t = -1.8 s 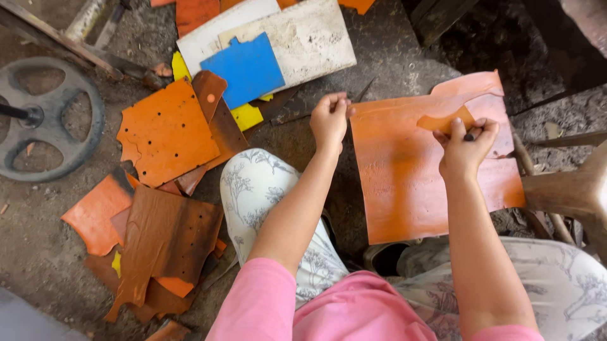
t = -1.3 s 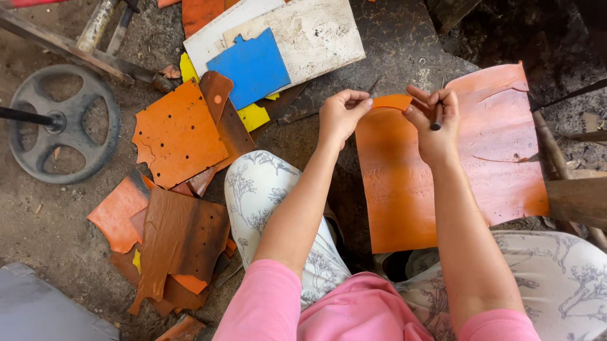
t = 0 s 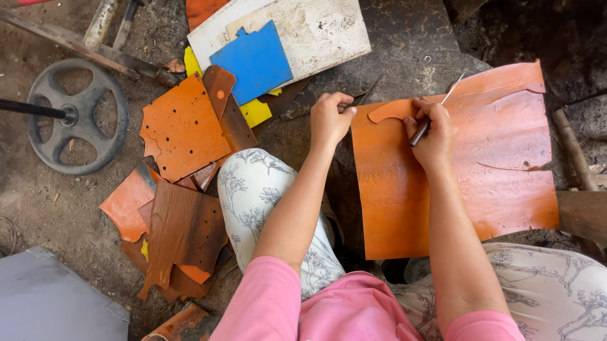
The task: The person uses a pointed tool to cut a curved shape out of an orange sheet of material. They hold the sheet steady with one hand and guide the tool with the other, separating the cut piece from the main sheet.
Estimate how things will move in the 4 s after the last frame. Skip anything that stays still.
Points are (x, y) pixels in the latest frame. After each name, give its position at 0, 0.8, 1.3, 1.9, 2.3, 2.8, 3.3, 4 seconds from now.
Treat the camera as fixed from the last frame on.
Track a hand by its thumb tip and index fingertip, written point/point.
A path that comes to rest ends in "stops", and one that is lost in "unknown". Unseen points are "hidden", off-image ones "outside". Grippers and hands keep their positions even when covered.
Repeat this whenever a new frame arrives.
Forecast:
large orange sheet: (455, 166) (455, 166) (455, 166) (455, 166) (455, 166) (455, 166) (454, 162) (440, 158)
small curved orange template: (394, 110) (392, 109) (395, 106) (407, 92) (399, 104) (400, 107) (416, 102) (533, 168)
awl with dark wooden handle: (433, 114) (430, 112) (425, 102) (452, 105) (442, 96) (448, 109) (447, 110) (570, 195)
left hand: (354, 108)/(351, 100) (364, 108)/(361, 100) (352, 101)/(350, 94) (363, 87)/(365, 83) (376, 111)/(374, 101) (380, 114)/(377, 100) (353, 103)/(339, 88) (348, 131)/(334, 120)
right hand: (408, 116)/(421, 114) (407, 118)/(419, 110) (416, 115)/(414, 106) (423, 99)/(444, 94) (424, 100)/(430, 98) (420, 121)/(437, 116) (428, 113)/(439, 104) (531, 178)/(560, 186)

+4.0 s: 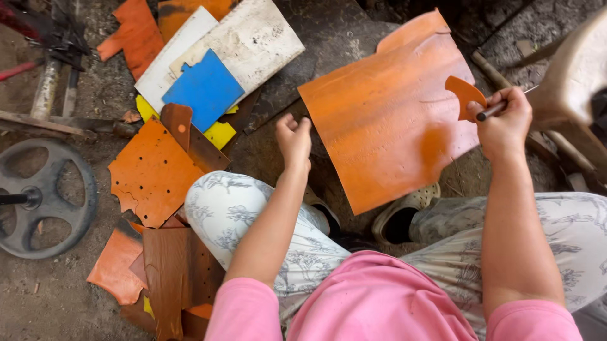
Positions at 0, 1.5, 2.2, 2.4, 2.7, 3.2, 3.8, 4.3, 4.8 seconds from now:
large orange sheet: (391, 114) (385, 99) stops
small curved orange template: (466, 95) (378, 115) (367, 136) (368, 135) (367, 133) (366, 134) (365, 139) (367, 135) (367, 135)
awl with dark wooden handle: (501, 105) (433, 129) (405, 128) (406, 134) (404, 136) (402, 133) (406, 133) (406, 132) (419, 129)
left hand: (306, 117)/(290, 113) (379, 120)/(379, 117) (336, 126)/(331, 117) (344, 138)/(341, 126) (350, 141)/(349, 131) (354, 136)/(348, 118) (339, 128)/(342, 116) (351, 137)/(352, 128) (346, 127)/(349, 114)
right hand: (468, 104)/(491, 101) (408, 117)/(422, 122) (382, 132)/(398, 131) (385, 144)/(399, 139) (384, 145)/(398, 141) (382, 145)/(395, 137) (385, 141)/(397, 135) (387, 141)/(395, 134) (400, 124)/(407, 124)

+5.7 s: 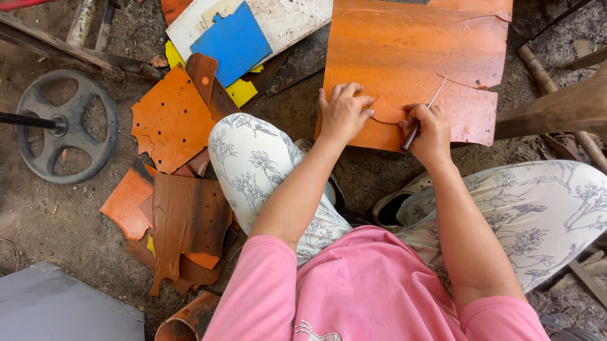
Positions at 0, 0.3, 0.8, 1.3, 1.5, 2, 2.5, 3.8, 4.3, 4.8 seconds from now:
awl with dark wooden handle: (421, 117) (422, 118) (433, 117) (430, 120) (428, 121) (440, 117) (450, 105) (427, 101) (421, 93) (450, 106)
left hand: (372, 114)/(371, 103) (372, 112)/(372, 103) (371, 109)/(372, 102) (374, 112)/(377, 99) (373, 113)/(375, 103) (339, 82)/(347, 70) (382, 121)/(392, 115) stops
right hand: (404, 122)/(411, 118) (403, 122)/(409, 118) (415, 115)/(423, 116) (419, 123)/(422, 121) (418, 123)/(419, 121) (420, 115)/(429, 114) (442, 89)/(440, 95) (413, 88)/(416, 99) (405, 87)/(413, 96) (432, 97)/(440, 108)

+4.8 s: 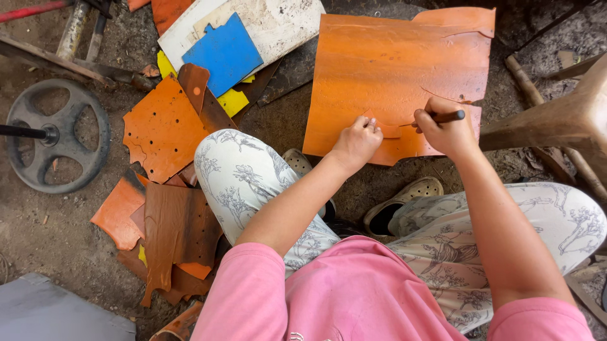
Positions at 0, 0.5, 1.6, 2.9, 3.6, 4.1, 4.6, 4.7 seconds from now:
awl with dark wooden handle: (435, 119) (433, 143) (383, 151) (398, 150) (442, 152) stops
right hand: (418, 111)/(425, 122) (420, 127)/(424, 139) (372, 134)/(377, 144) (383, 138)/(392, 149) (424, 138)/(430, 150) stops

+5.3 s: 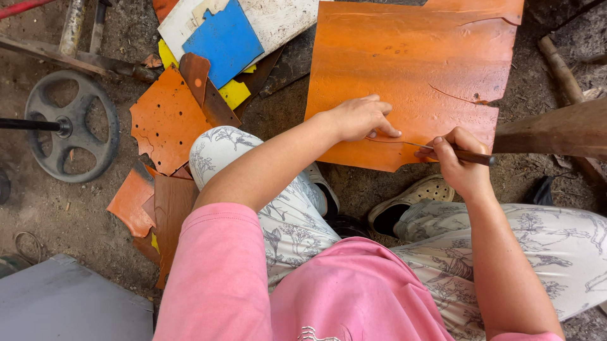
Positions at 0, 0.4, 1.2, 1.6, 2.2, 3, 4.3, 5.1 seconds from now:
small curved orange template: (384, 134) (385, 135) (386, 136) (386, 139) (386, 120) stops
awl with dark wooden handle: (455, 153) (459, 148) (441, 158) (434, 166) (407, 99) (410, 95) (437, 100) (392, 118)
left hand: (372, 135)/(398, 137) (382, 138)/(399, 139) (396, 139)/(386, 137) (395, 137)/(392, 136) (400, 145)/(395, 126) (398, 148)/(400, 129) (397, 147)/(394, 135) (408, 146)/(405, 127)
right hand: (439, 138)/(438, 151) (445, 130)/(443, 144) (426, 141)/(430, 156) (425, 147)/(428, 161) (385, 92)/(397, 105) (389, 91)/(400, 102) (413, 90)/(418, 102) (374, 109)/(391, 118)

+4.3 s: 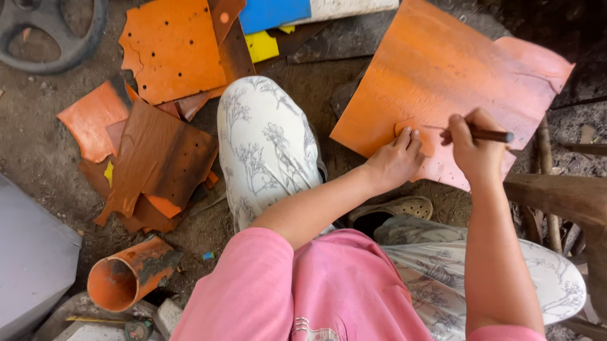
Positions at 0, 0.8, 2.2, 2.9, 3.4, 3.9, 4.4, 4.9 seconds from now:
awl with dark wooden handle: (472, 133) (428, 134) (438, 117) (444, 115) (444, 113) (476, 124) (452, 139) (480, 155)
left hand: (411, 161)/(412, 149) (419, 163)/(423, 145) (411, 161)/(410, 152) (411, 162)/(412, 150) (410, 160)/(412, 148) (408, 159)/(412, 146) (405, 158)/(410, 147) (401, 144)/(409, 133)
right hand: (454, 115)/(454, 128) (414, 119)/(427, 133) (417, 107)/(425, 121) (424, 105)/(430, 119) (425, 104)/(431, 118) (461, 107)/(462, 122) (438, 122)/(439, 137) (470, 136)/(471, 133)

